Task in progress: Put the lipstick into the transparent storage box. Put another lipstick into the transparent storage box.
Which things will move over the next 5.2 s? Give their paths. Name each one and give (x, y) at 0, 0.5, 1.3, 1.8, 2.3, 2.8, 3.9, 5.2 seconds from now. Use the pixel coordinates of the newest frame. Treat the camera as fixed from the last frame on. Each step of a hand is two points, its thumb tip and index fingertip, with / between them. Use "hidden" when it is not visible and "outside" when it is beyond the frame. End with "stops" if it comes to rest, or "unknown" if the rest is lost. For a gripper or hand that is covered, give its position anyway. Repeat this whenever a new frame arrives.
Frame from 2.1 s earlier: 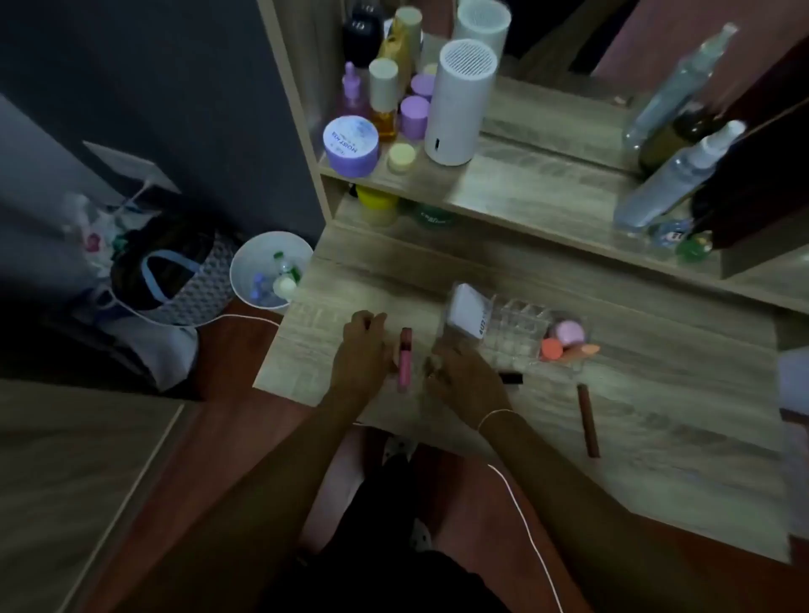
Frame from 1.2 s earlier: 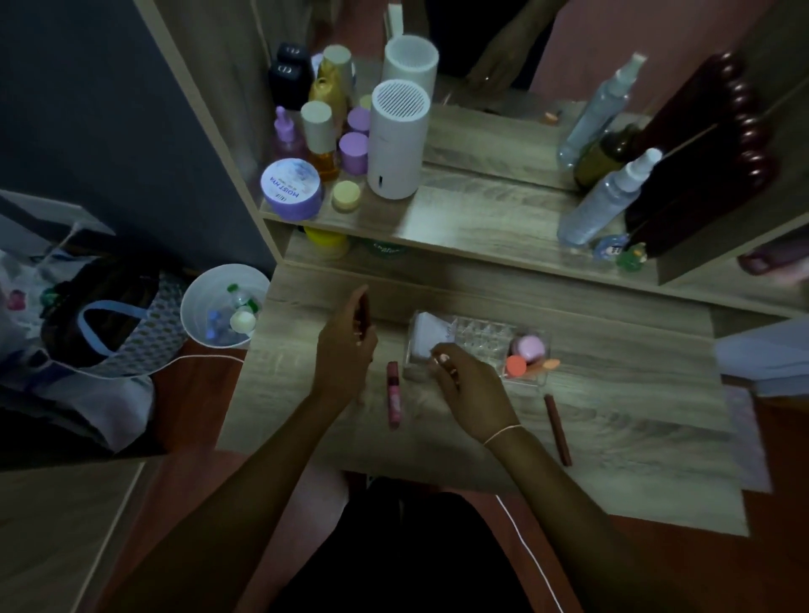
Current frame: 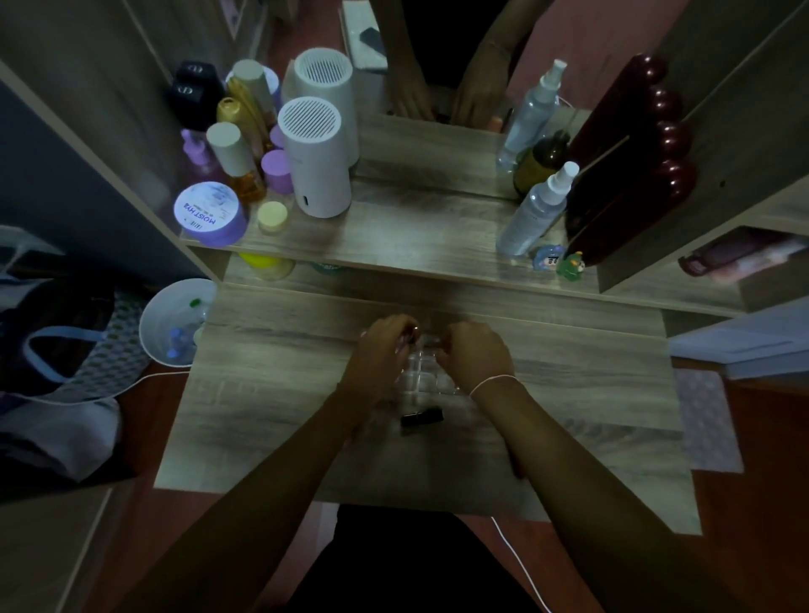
black lipstick with silver end: (422, 418) (422, 418) (422, 418) (422, 418) (440, 422) (442, 420) (413, 360) (412, 363)
long reddish-brown lipstick: (516, 463) (516, 463) (516, 463) (516, 463) (514, 430) (498, 433) (480, 359) (461, 343)
left hand: (405, 341)/(414, 331) (411, 343)/(413, 326) (423, 359)/(410, 319) (437, 417)/(441, 399) (431, 442)/(436, 415) (437, 434)/(438, 410) (416, 357)/(416, 360) (409, 373)/(403, 354)
right hand: (441, 351)/(447, 348) (435, 344)/(438, 338) (438, 350)/(447, 331) (534, 380)/(548, 378) (499, 435)/(514, 434) (483, 435)/(499, 442) (467, 362)/(468, 355) (453, 355)/(453, 341)

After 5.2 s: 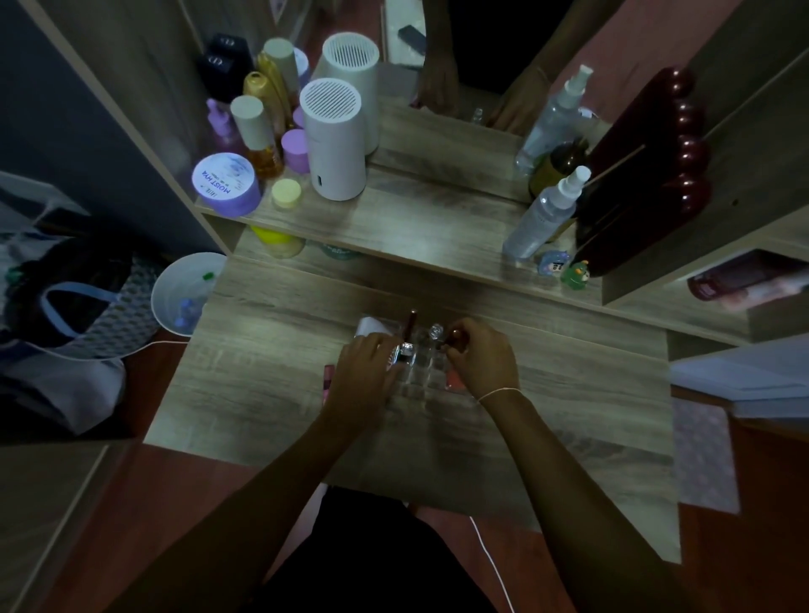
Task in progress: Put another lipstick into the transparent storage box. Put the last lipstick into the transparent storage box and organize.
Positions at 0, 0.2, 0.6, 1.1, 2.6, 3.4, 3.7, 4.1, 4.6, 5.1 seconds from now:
pink lip gloss tube: (327, 383) (327, 383) (327, 383) hidden (430, 389) (439, 360) (433, 363) (430, 353) stops
left hand: (401, 362)/(398, 343) (401, 384)/(401, 357) (402, 382)/(403, 358) (350, 379)/(351, 356) (384, 429)/(385, 381) (392, 436)/(392, 394) (392, 436)/(392, 393) (391, 437)/(393, 393) (388, 396)/(393, 358) (401, 357)/(411, 320)
right hand: (448, 351)/(449, 337) (448, 352)/(448, 335) (449, 353)/(448, 337) (438, 384)/(442, 374) (417, 409)/(417, 378) (427, 366)/(436, 357) (423, 368)/(435, 355) (423, 360)/(437, 347) (425, 360)/(441, 343) (420, 395)/(440, 346)

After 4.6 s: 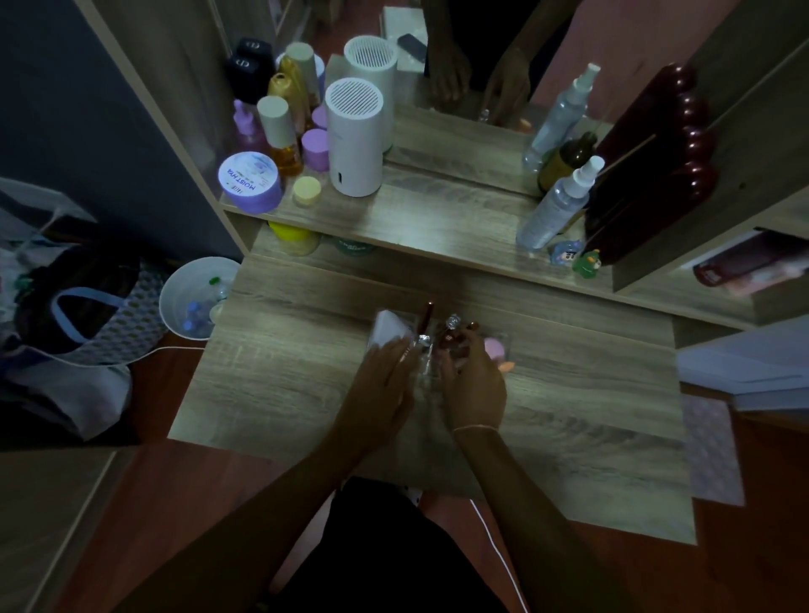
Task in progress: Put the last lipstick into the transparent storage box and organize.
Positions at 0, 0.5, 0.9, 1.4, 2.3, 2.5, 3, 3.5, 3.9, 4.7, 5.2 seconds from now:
clear acrylic storage box: (435, 354) (435, 354) (435, 354) (435, 354) (441, 364) (440, 360) (437, 355) (435, 355) (459, 353) (539, 347) (571, 351)
pink lip gloss tube: (447, 341) (447, 341) (447, 341) (447, 341) (451, 346) (447, 345) (446, 343) (445, 342) (472, 340) (556, 332) (591, 338)
black lipstick with silver end: (425, 344) (425, 344) (425, 344) (425, 344) (427, 352) (424, 350) (421, 349) (422, 347) (448, 345) (531, 337) (565, 342)
long reddish-brown lipstick: (471, 327) (471, 327) (471, 327) (471, 327) (481, 344) (475, 348) (468, 348) (466, 345) (497, 342) (600, 330) (640, 337)
slim dark red lipstick: (426, 317) (426, 317) (426, 317) (426, 317) (428, 327) (427, 325) (426, 324) (426, 323) (450, 321) (529, 316) (564, 325)
silver-capped lipstick: (453, 322) (453, 322) (453, 322) (453, 322) (456, 326) (453, 325) (451, 325) (452, 322) (477, 321) (558, 315) (592, 322)
left hand: (409, 385)/(413, 348) (421, 346)/(429, 311) (418, 357)/(426, 319) (414, 357)/(414, 321) (405, 407)/(403, 361) (406, 396)/(394, 355) (380, 408)/(368, 357) (393, 403)/(364, 353) (414, 397)/(390, 344) (496, 387)/(473, 341) (529, 390)/(508, 344)
right hand: (444, 349)/(458, 333) (439, 384)/(458, 335) (439, 383)/(457, 337) (438, 401)/(447, 371) (466, 440)/(483, 378) (486, 443)/(512, 389) (474, 425)/(503, 375) (465, 423)/(501, 380) (489, 418)/(524, 380) (571, 407)/(603, 370) (601, 413)/(633, 374)

